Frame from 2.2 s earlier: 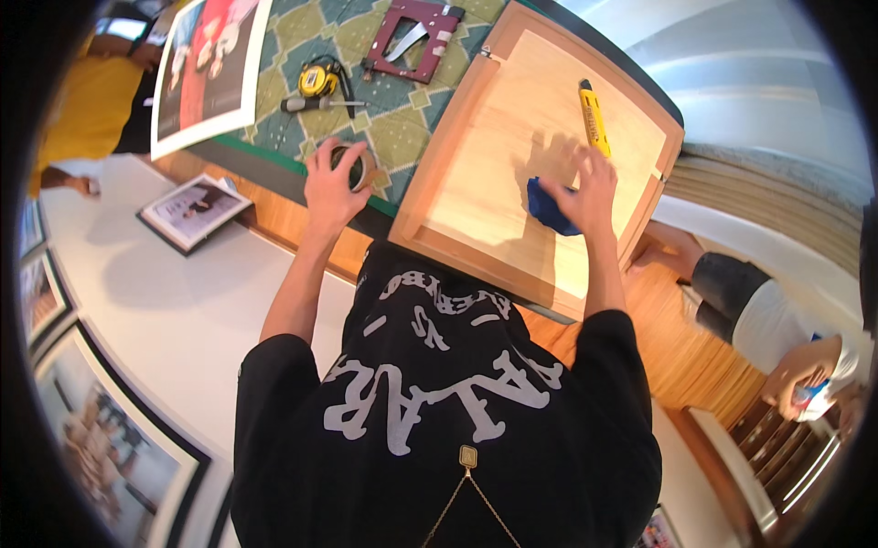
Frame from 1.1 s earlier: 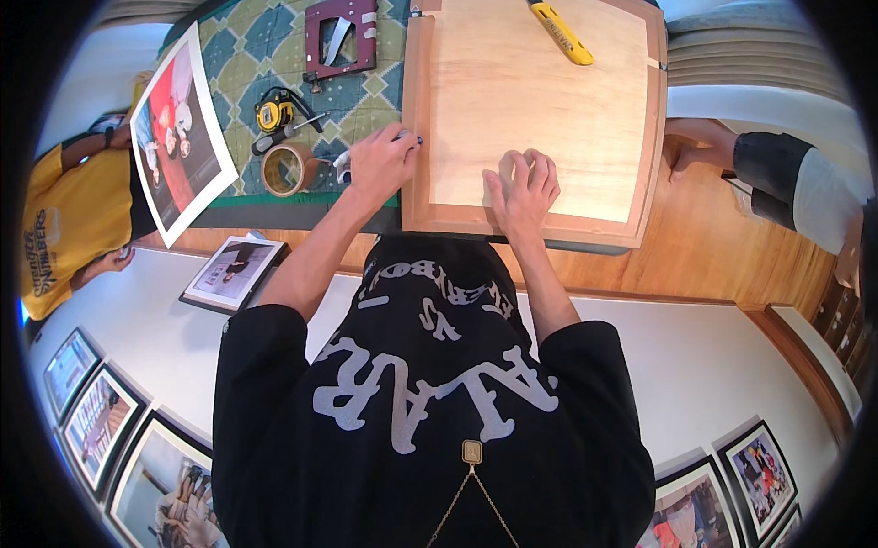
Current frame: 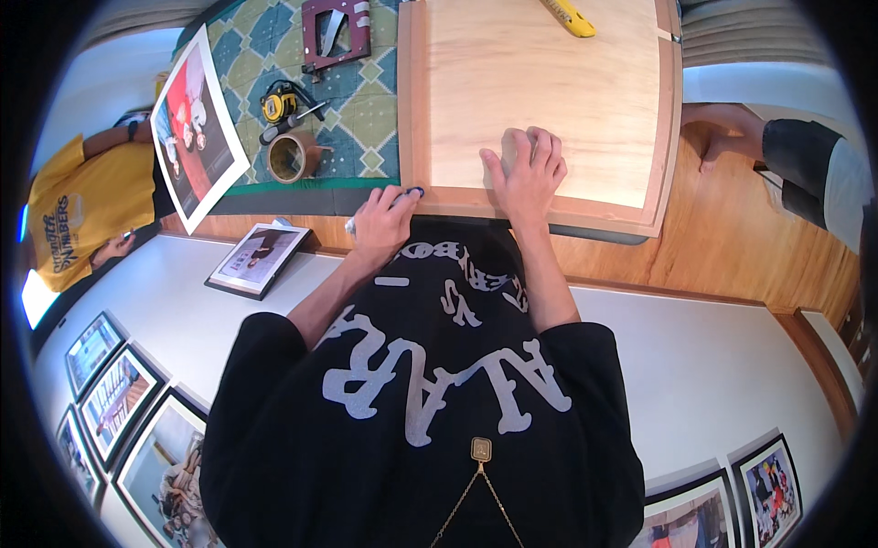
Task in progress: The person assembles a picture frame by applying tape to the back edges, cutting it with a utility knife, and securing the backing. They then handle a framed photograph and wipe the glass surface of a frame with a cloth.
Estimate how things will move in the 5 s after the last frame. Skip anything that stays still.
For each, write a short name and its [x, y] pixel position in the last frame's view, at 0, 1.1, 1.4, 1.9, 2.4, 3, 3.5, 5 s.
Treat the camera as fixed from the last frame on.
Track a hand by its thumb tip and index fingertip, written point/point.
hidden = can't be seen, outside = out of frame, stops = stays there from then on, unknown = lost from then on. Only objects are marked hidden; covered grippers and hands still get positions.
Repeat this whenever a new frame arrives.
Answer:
brown tape roll: [292, 158] [292, 158] [292, 158] [298, 170] [507, 193] [557, 166] stops
blue and grey cloth: [384, 210] [314, 119] [345, 81] stops
yellow utility knife: [569, 16] [569, 16] outside outside outside outside [547, 19] [622, 132]
left hand: [413, 203]/[416, 197] [381, 88]/[377, 84] [433, 12]/outside [326, 164]/[304, 121] [496, 155]/[489, 156] [563, 96]/[528, 44] [553, 134]/[528, 126] [541, 89]/[538, 68]
right hand: [489, 153]/[516, 135] [510, 123]/[537, 103] [560, 17]/outside [501, 17]/outside [497, 224]/[502, 208] [581, 142]/[595, 152] [544, 19]/[541, 6] [626, 146]/[626, 126]

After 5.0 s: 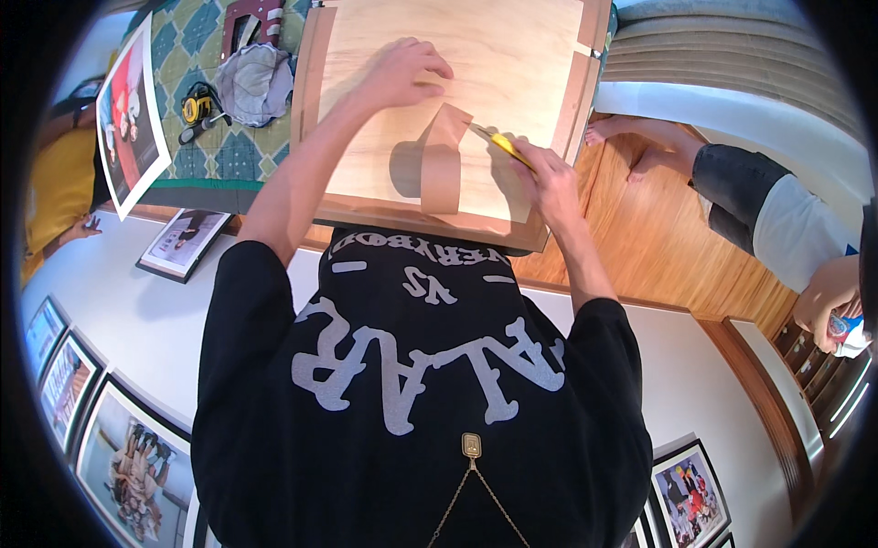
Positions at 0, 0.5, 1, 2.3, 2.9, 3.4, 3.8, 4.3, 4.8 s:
yellow utility knife: [510, 148] [483, 134] [508, 147] [526, 126] stops
small strip of brown tape: hidden hidden hidden outside [336, 0] [332, 6] stops
left hand: [439, 98]/[439, 76] [447, 104]/[446, 82] [445, 101]/[449, 82] [352, 19]/[346, 5] [338, 13]/outside [341, 18]/[335, 5] [338, 17]/[334, 5] [334, 15]/outside [328, 14]/outside
right hand: [515, 161]/[517, 141] [495, 154]/[494, 134] [527, 170]/[521, 146] [388, 5]/[383, 8] [367, 2]/[375, 9] [354, 10]/[365, 14] stops

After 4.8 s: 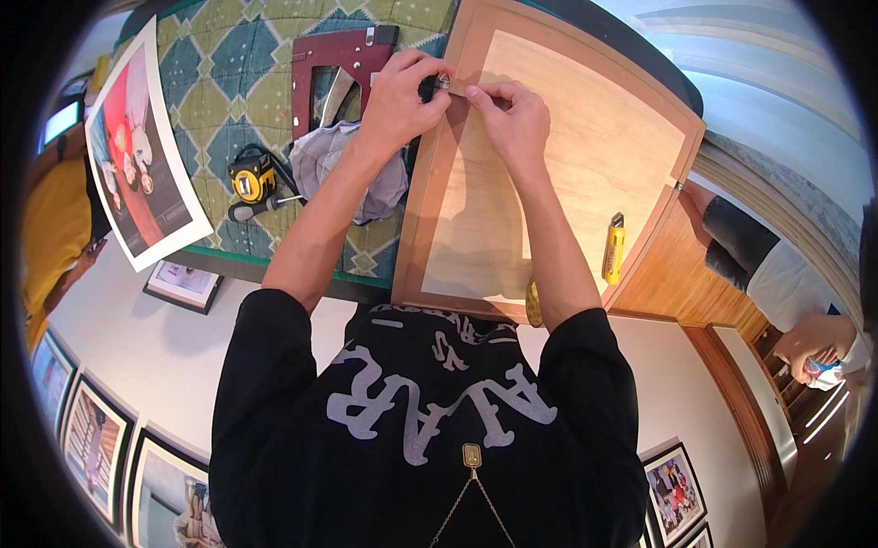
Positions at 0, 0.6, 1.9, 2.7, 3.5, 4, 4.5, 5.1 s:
yellow utility knife: [615, 249] [615, 249] [615, 249] [636, 239] [475, 137] [473, 137] [472, 138] [464, 146]
small strip of brown tape: [458, 90] [458, 89] [475, 95] stops
left hand: [441, 88]/[448, 66] [449, 87]/[452, 77] [460, 84]/[453, 81] [448, 81]/[446, 71] [464, 92]/[464, 76] [467, 93]/[467, 76] [468, 94]/[468, 77] [464, 94]/[461, 81]
right hand: [470, 89]/[480, 91] [467, 89]/[476, 95] [482, 91]/[497, 84] [638, 242]/[649, 215] [457, 165]/[490, 138] [453, 168]/[488, 139] [452, 169]/[487, 139] [443, 180]/[477, 150]

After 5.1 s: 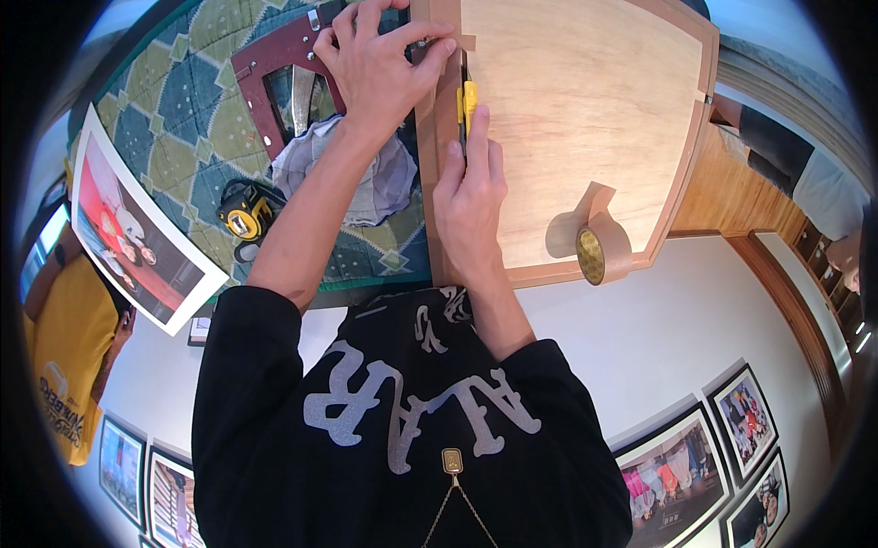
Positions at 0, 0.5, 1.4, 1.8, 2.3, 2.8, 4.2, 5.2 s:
brown tape roll: [602, 252] [602, 252] [602, 252] [602, 252] [602, 252] [602, 252] [613, 226] [624, 203]
yellow utility knife: [466, 107] [498, 118] [519, 100] [545, 126] [562, 116] [574, 134] [574, 134] [548, 90]
left hand: [447, 48]/[438, 35] [444, 48]/[437, 34] [447, 52]/[440, 35] [472, 54]/[466, 44] [434, 16]/[427, 16] [404, 136]/[421, 125] [612, 157]/[599, 149] [516, 132]/[483, 113]
right hand: [454, 151]/[483, 107] [485, 155]/[494, 118] [497, 137]/[511, 103] [522, 153]/[544, 121] [531, 142]/[556, 111] [513, 264]/[530, 242] [614, 225]/[593, 230] [521, 128]/[533, 81]

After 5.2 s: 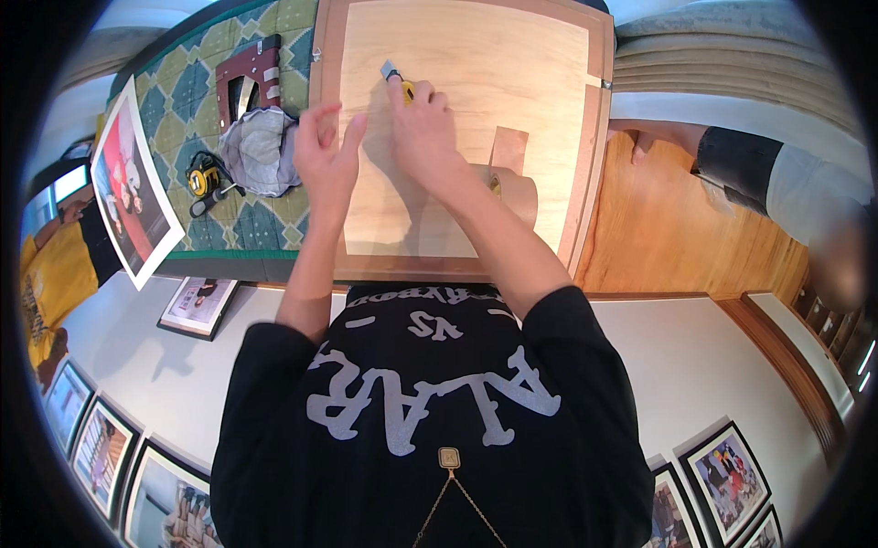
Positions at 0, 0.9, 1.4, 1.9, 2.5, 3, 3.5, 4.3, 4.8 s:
brown tape roll: [512, 196] [505, 205] [506, 207] [506, 206] [509, 209] [468, 209] [418, 203] [503, 165] [503, 165]
yellow utility knife: [402, 88] [529, 140] [527, 140] [528, 141] [573, 148] [557, 139] [577, 144] stops
small strip of brown tape: hidden hidden hidden hidden hidden [474, 134] [517, 106] [570, 81] [575, 83]
left hand: [364, 118]/[342, 107] [487, 164]/[479, 169] [485, 164]/[480, 167] [484, 164]/[478, 167] [491, 166]/[475, 185] [455, 218]/[441, 227] [421, 231]/[397, 229] [559, 85]/[547, 88] [565, 77]/[546, 74]
right hand: [395, 127]/[401, 87] [537, 152]/[530, 135] [540, 149]/[529, 132] [544, 150]/[529, 131] [576, 156]/[566, 134] [549, 149]/[561, 118] [519, 120]/[516, 115] [591, 130]/[595, 123] [589, 96]/[595, 90]

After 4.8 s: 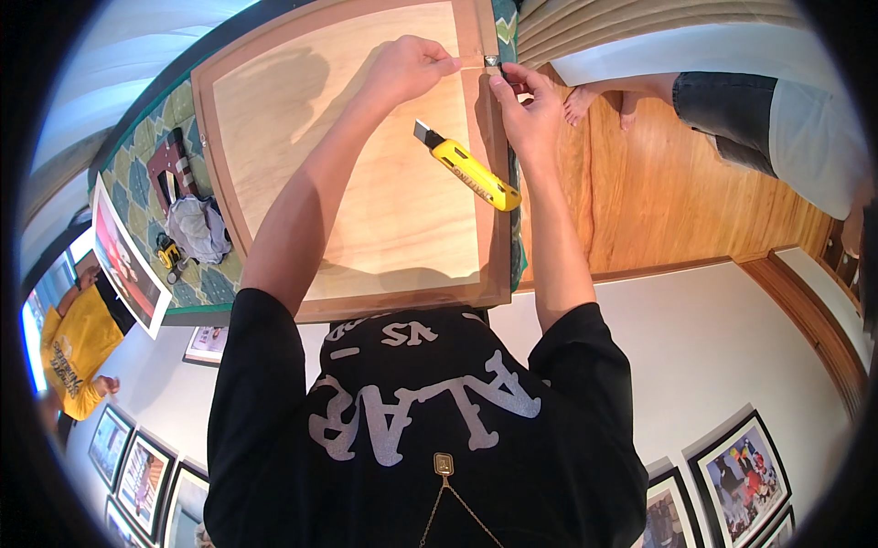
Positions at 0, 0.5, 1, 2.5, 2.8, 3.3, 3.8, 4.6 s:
brown tape roll: [263, 268] [263, 268] [273, 268] [254, 258] [253, 261] [250, 263] [249, 266] [246, 272]
yellow utility knife: [471, 170] [471, 170] [471, 170] [471, 170] [438, 160] [326, 204] [322, 208] [398, 202]
left hand: [458, 66]/[443, 67] [302, 124]/[288, 137] [326, 265]/[301, 262] [319, 209]/[303, 218] [316, 208]/[299, 218] [317, 208]/[304, 216] [317, 207]/[304, 219] [303, 241]/[283, 248]
right hand: [493, 80]/[504, 69] [388, 129]/[395, 109] [333, 216]/[333, 208] [374, 195]/[359, 183] [464, 170]/[467, 134] [371, 209]/[360, 174] [366, 208]/[355, 175] [431, 210]/[422, 175]

